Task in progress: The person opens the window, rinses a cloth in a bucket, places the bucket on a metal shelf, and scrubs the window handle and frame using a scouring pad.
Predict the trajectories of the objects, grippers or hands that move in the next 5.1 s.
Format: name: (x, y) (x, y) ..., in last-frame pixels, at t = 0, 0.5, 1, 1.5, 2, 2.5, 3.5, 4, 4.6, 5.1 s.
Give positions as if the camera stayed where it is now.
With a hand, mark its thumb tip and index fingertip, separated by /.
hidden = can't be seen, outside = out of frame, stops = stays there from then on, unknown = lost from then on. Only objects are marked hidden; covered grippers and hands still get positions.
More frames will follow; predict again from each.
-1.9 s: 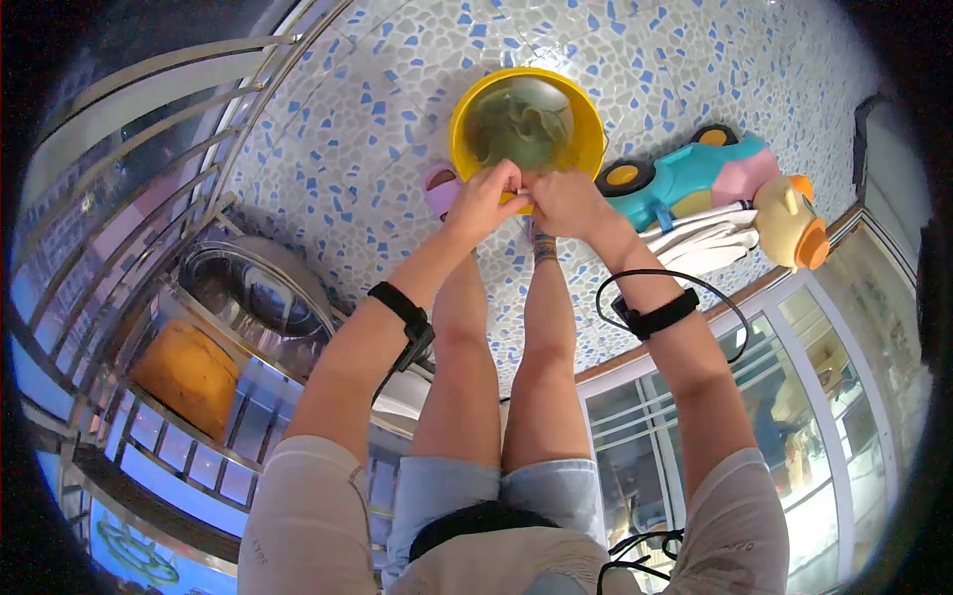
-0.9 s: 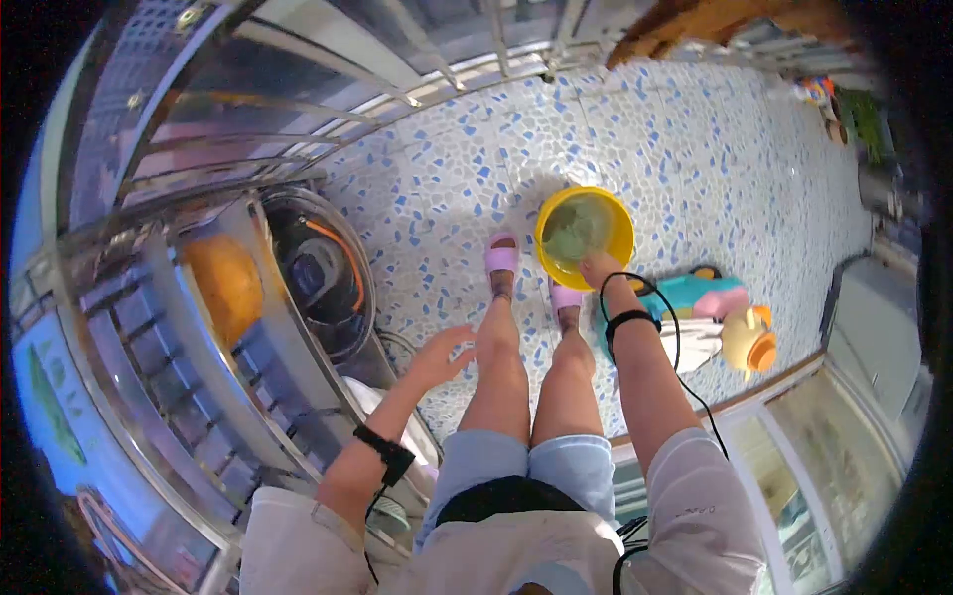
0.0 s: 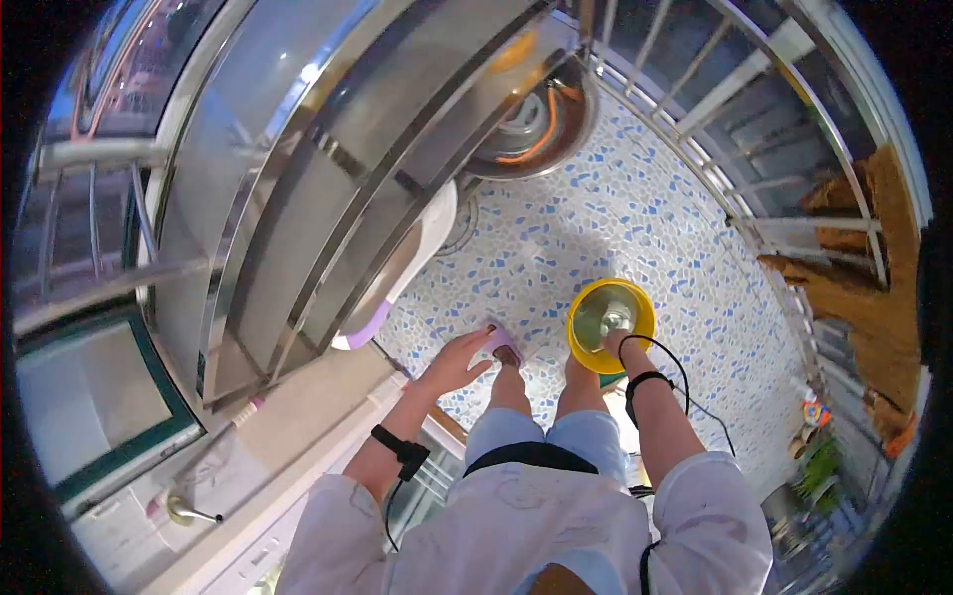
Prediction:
yellow plastic bucket: (609, 323) (519, 324) (335, 452) (176, 590) (104, 486) (99, 426) (99, 425) (109, 417) (105, 406) (111, 376)
left hand: (488, 359)/(493, 331) (511, 371)/(500, 328) (351, 465)/(352, 458) (118, 545)/(133, 557) (62, 457)/(74, 472) (68, 398)/(77, 415) (124, 524)/(109, 511) (128, 563)/(121, 558) (121, 448)/(119, 440) (128, 427)/(132, 426)
right hand: (602, 343)/(607, 344) (522, 353)/(542, 348) (332, 473)/(359, 452) unknown

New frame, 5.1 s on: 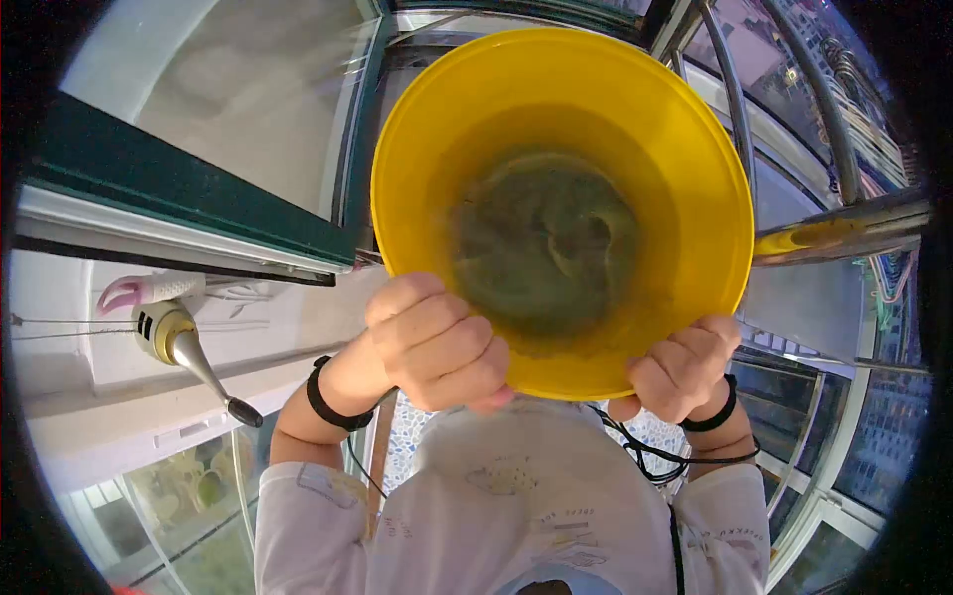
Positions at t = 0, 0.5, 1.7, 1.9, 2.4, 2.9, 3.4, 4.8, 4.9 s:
yellow plastic bucket: (561, 214) (539, 139) (532, 129) (536, 129) (545, 128) (556, 129) (557, 123) (534, 128) (528, 143)
left hand: (515, 367)/(482, 342) (490, 223)/(460, 212) (396, 177)/(389, 140) (404, 200)/(390, 148) (427, 190)/(399, 145) (422, 199)/(395, 145) (432, 198)/(402, 146) (411, 226)/(373, 149) (414, 256)/(367, 164)
right hand: (604, 395)/(627, 365) (594, 253)/(603, 228) (589, 210)/(597, 192) (585, 213)/(591, 192) (494, 122)/(507, 106) (472, 158)/(481, 154) (503, 167)/(513, 156) (494, 164)/(512, 63) (496, 172)/(506, 71)

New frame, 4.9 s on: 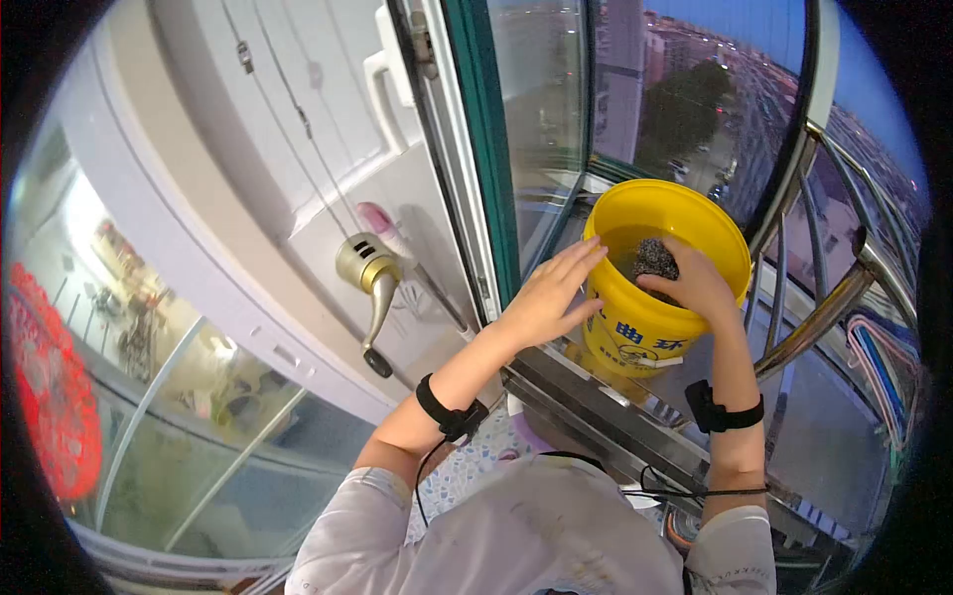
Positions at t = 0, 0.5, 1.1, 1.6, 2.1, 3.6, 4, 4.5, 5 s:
steel wool scouring pad: (655, 260) (656, 256) (670, 254) (690, 225) (479, 21) (424, 34) (426, 15) (479, 189) (414, 241)
green-framed window sash with white handle: (521, 141) (521, 141) (510, 131) (552, 130) (581, 137) (567, 168) (560, 166) (564, 149) (564, 149)
left hand: (600, 299)/(603, 246) (481, 237)/(465, 187) (386, 122)/(390, 95) (401, 133)/(401, 95) (443, 137)/(447, 93) (458, 143)/(468, 110) (454, 141)/(467, 112) (450, 183)/(448, 147) (390, 186)/(400, 145)
right hand: (643, 283)/(660, 236) (651, 271)/(660, 221) (662, 260)/(673, 229) (686, 231)/(697, 189) (474, 44)/outside (432, 51)/(405, 26) (432, 30)/(418, 11) (484, 203)/(464, 178) (428, 260)/(397, 224)

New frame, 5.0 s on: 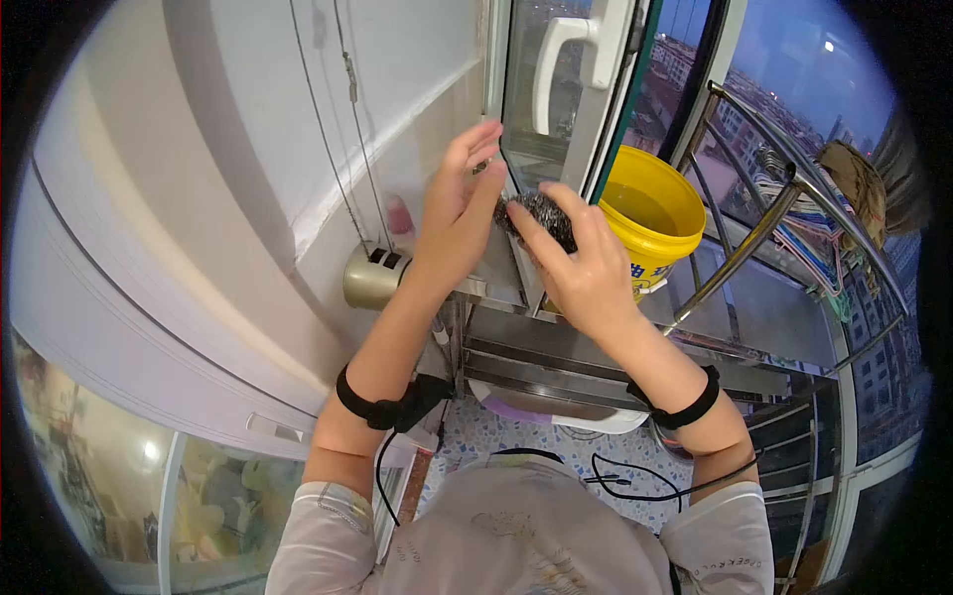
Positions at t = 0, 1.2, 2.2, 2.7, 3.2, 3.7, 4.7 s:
steel wool scouring pad: (539, 220) (544, 181) (539, 44) (537, 52) (532, 126) (523, 145) (514, 90)
green-framed window sash with white handle: (573, 126) (573, 126) (578, 102) (581, 100) (590, 100) (594, 111) (599, 119)
left hand: (498, 162)/(489, 116) (562, 177)/(538, 124) outside outside/(559, 16) (523, 53)/(555, 88) (505, 64)/(530, 95) (541, 119)/(501, 34)
right hand: (550, 238)/(522, 204) (563, 253)/(555, 228) (579, 103)/(630, 65) (574, 101)/(631, 64) (583, 104)/(635, 67) (584, 104)/(632, 66) (580, 105)/(624, 66)

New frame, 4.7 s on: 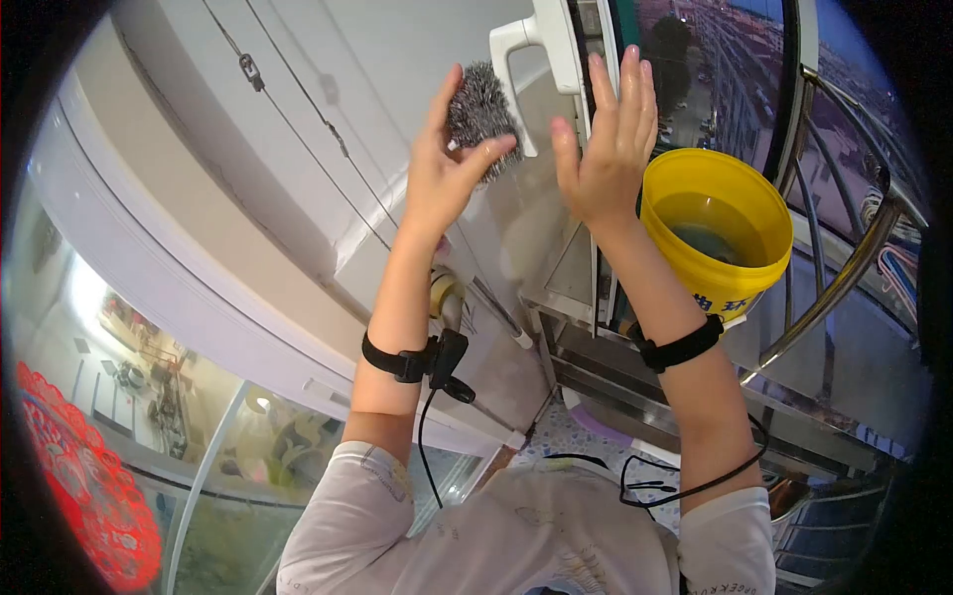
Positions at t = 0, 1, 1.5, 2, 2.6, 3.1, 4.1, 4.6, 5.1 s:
steel wool scouring pad: (482, 116) (501, 123) (496, 193) (497, 84) (481, 108) (583, 150) (576, 16) outside (594, 40)
green-framed window sash with white handle: (602, 126) (597, 120) (598, 124) (592, 127) (582, 125) (582, 125) (588, 115) (586, 122) (593, 125)
left hand: (517, 141)/(459, 61) (525, 112)/(496, 89) (518, 190)/(483, 160) (525, 100)/(481, 33) (493, 133)/(459, 80) (571, 222)/(542, 108) outside/(519, 25) stops
right hand: (557, 116)/(593, 58) (568, 111)/(598, 57) (553, 178)/(561, 125) (513, 167)/(543, 84) (470, 142)/(512, 77) (550, 174)/(613, 97) (566, 17)/(582, 27) outside (581, 42)/(595, 50)

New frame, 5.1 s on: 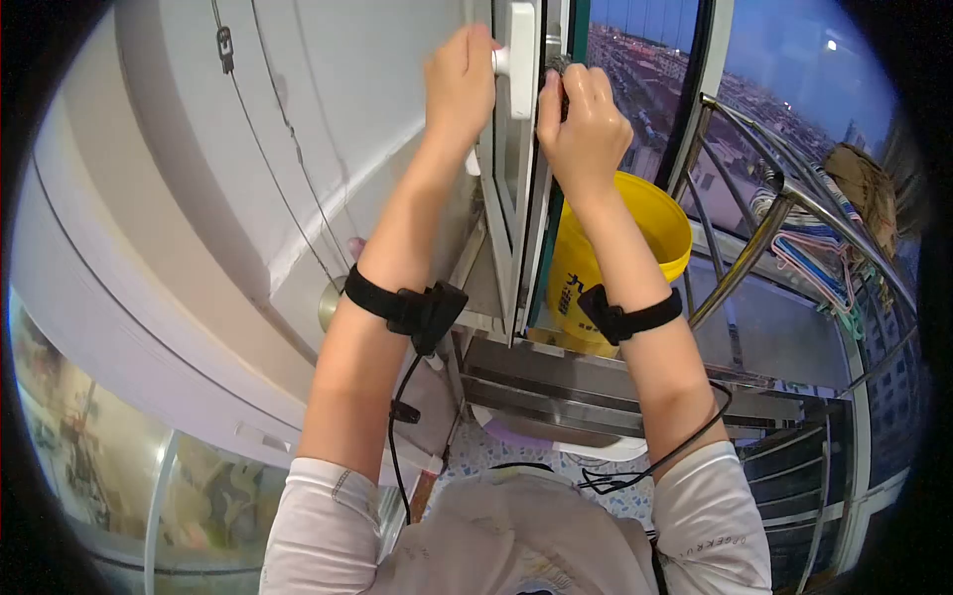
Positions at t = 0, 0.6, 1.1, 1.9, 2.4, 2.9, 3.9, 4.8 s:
steel wool scouring pad: (561, 77) (562, 47) (565, 64) (618, 186) hidden hidden (616, 107) (567, 126)
green-framed window sash with white handle: (532, 149) (529, 155) (533, 159) (532, 159) (535, 147) (535, 152) (532, 161) (531, 168)
right hand: (549, 77)/(560, 86) (553, 38)/(563, 45) (553, 62)/(566, 65) (607, 170)/(620, 157) (605, 274)/(595, 255) (604, 271)/(595, 251) (599, 88)/(622, 58) (561, 117)/(572, 99)

